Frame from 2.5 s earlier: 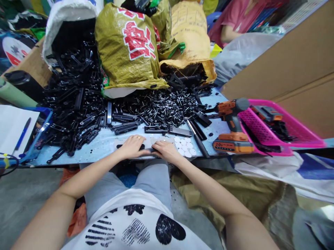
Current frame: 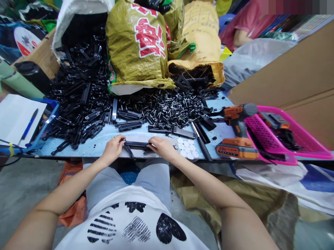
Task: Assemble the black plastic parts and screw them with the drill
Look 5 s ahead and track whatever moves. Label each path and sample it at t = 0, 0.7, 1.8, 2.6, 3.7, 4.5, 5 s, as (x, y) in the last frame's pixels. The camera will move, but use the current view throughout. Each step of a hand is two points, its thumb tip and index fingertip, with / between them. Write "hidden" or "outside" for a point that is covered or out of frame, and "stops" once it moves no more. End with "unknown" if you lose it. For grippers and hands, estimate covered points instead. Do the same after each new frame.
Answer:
black plastic channel with hinged link: (136, 144) (130, 144) (137, 149) (142, 185) (128, 134) stops
black plastic arm piece: (150, 152) (150, 152) (153, 152) (151, 187) (128, 131) stops
black plastic channel with hinged link: hidden hidden hidden hidden (104, 104) (145, 145) (143, 143)
left hand: (123, 141)/(126, 139) (123, 142)/(124, 140) (142, 143)/(136, 145) unknown
right hand: (148, 145)/(149, 144) (131, 145)/(127, 141) (152, 152)/(159, 152) (147, 157)/(139, 144) (105, 109)/(104, 102) (144, 140)/(140, 133) (142, 148)/(141, 134)

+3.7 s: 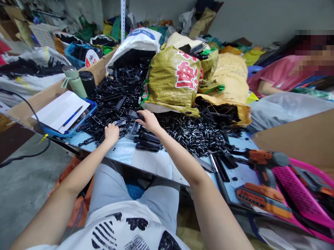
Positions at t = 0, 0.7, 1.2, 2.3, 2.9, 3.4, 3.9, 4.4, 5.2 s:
black plastic channel with hinged link: (137, 115) (165, 162) (167, 160) (152, 159) (146, 159) (147, 159) (147, 160) (145, 160) (155, 161)
black plastic arm piece: hidden hidden hidden (229, 129) (179, 157) (162, 171) (157, 171) (155, 169) (159, 173)
left hand: (119, 130)/(118, 129) (157, 157)/(158, 150) (161, 157)/(165, 149) (149, 159)/(156, 157) (151, 164)/(154, 158) (155, 163)/(157, 159) (158, 175)/(157, 161) (156, 173)/(154, 163) (162, 145)/(162, 145)
right hand: (137, 120)/(137, 113) (166, 158)/(161, 149) (163, 165)/(164, 151) (233, 127)/(234, 128) (184, 161)/(177, 157) (169, 172)/(172, 169) (162, 174)/(165, 172) (163, 173)/(165, 170) (175, 163)/(173, 161)

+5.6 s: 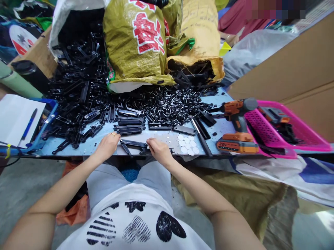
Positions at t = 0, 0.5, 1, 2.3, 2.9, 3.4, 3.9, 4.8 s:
black plastic channel with hinged link: (134, 144) (134, 145) (135, 145) (139, 204) (131, 140) (127, 139) stops
black plastic arm piece: (146, 152) (146, 152) (150, 149) (161, 201) (135, 137) (130, 137) hidden hidden
black plastic channel with hinged link: (159, 127) (159, 127) (159, 127) (159, 127) (158, 128) (174, 107) (148, 144) (160, 121)
left hand: (119, 139)/(120, 139) (129, 145)/(129, 140) (144, 152)/(143, 143) (128, 197)/(144, 187) (128, 137)/(127, 127) (92, 115)/(90, 112) (140, 141)/(142, 133) (157, 122)/(161, 112)
right hand: (149, 144)/(145, 143) (148, 146)/(143, 143) (150, 152)/(145, 143) (138, 195)/(137, 177) (159, 130)/(159, 128) (178, 92)/(171, 98) (147, 132)/(141, 126) (158, 120)/(157, 106)

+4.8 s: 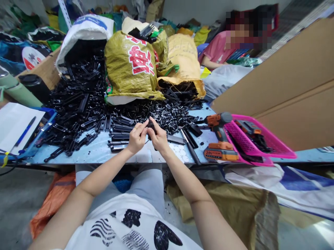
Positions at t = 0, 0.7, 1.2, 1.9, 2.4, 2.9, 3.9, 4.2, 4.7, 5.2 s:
black plastic channel with hinged link: (150, 129) (156, 115) (127, 150) (127, 153) (124, 153) (120, 155) (130, 154) stops
black plastic arm piece: hidden hidden hidden (183, 102) (143, 149) (141, 164) (145, 157) stops
left hand: (147, 130)/(150, 121) (154, 111)/(153, 105) (118, 152)/(113, 148) (127, 153)/(128, 153) (124, 153)/(130, 151) (131, 156)/(134, 150) (144, 147)/(144, 141) (145, 131)/(146, 131) (117, 148)/(115, 150) (119, 148)/(119, 146)
right hand: (148, 129)/(148, 116) (157, 110)/(154, 101) (175, 109)/(178, 103) (179, 102)/(186, 89) (149, 152)/(147, 143) (146, 166)/(148, 162) (149, 162)/(151, 158) (159, 143)/(159, 141) (147, 145)/(146, 144) (145, 153)/(144, 152)

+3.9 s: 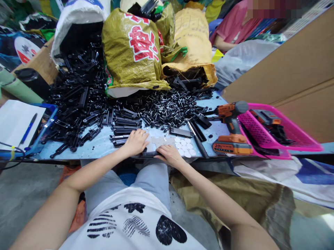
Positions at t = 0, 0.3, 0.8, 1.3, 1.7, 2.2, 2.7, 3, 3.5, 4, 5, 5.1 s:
metal rod tool with dark handle: (197, 140) (197, 140) (197, 140) (197, 140) (197, 140) (197, 140) (197, 140) (197, 140) (192, 132) (198, 138) (195, 133) (185, 137)
black plastic arm piece: (150, 154) (151, 155) (151, 155) (151, 155) (151, 155) (147, 153) (152, 150) (152, 150) (156, 144) stops
left hand: (148, 142)/(148, 136) (149, 126)/(150, 125) (120, 144)/(118, 146) (123, 144)/(122, 142) (124, 151)/(127, 145) (146, 160)/(146, 146) (147, 156)/(145, 147) (145, 156)/(145, 145) (137, 151)/(141, 145) (141, 152)/(144, 145) (143, 152)/(142, 143) (145, 153)/(141, 144)
right hand: (154, 158)/(156, 153) (164, 138)/(164, 135) (151, 140)/(150, 139) (149, 149)/(149, 147) (149, 147)/(149, 148) (149, 154)/(146, 148) (153, 155)/(147, 147) (153, 154)/(151, 144) (181, 133)/(185, 130) (196, 141)/(196, 142) (197, 140)/(199, 137) (172, 144)/(175, 135)

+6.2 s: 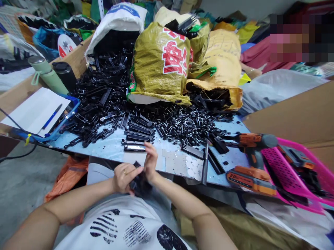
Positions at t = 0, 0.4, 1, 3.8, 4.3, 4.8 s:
orange cordless drill: (254, 162) (254, 162) (254, 162) (270, 160) (163, 111) hidden
black plastic channel with hinged link: (138, 182) (157, 162) (139, 162) stops
black plastic arm piece: (145, 184) (160, 158) (140, 159) stops
left hand: (135, 194)/(145, 169) (151, 169)/(153, 154) (136, 165)/(141, 152) (155, 137)/(142, 125) (158, 139)/(147, 126) (158, 139)/(146, 126)
right hand: (141, 156)/(139, 146) (139, 123)/(141, 118) (160, 124)/(161, 116) (244, 143)/(255, 145) (154, 116)/(156, 113) unknown

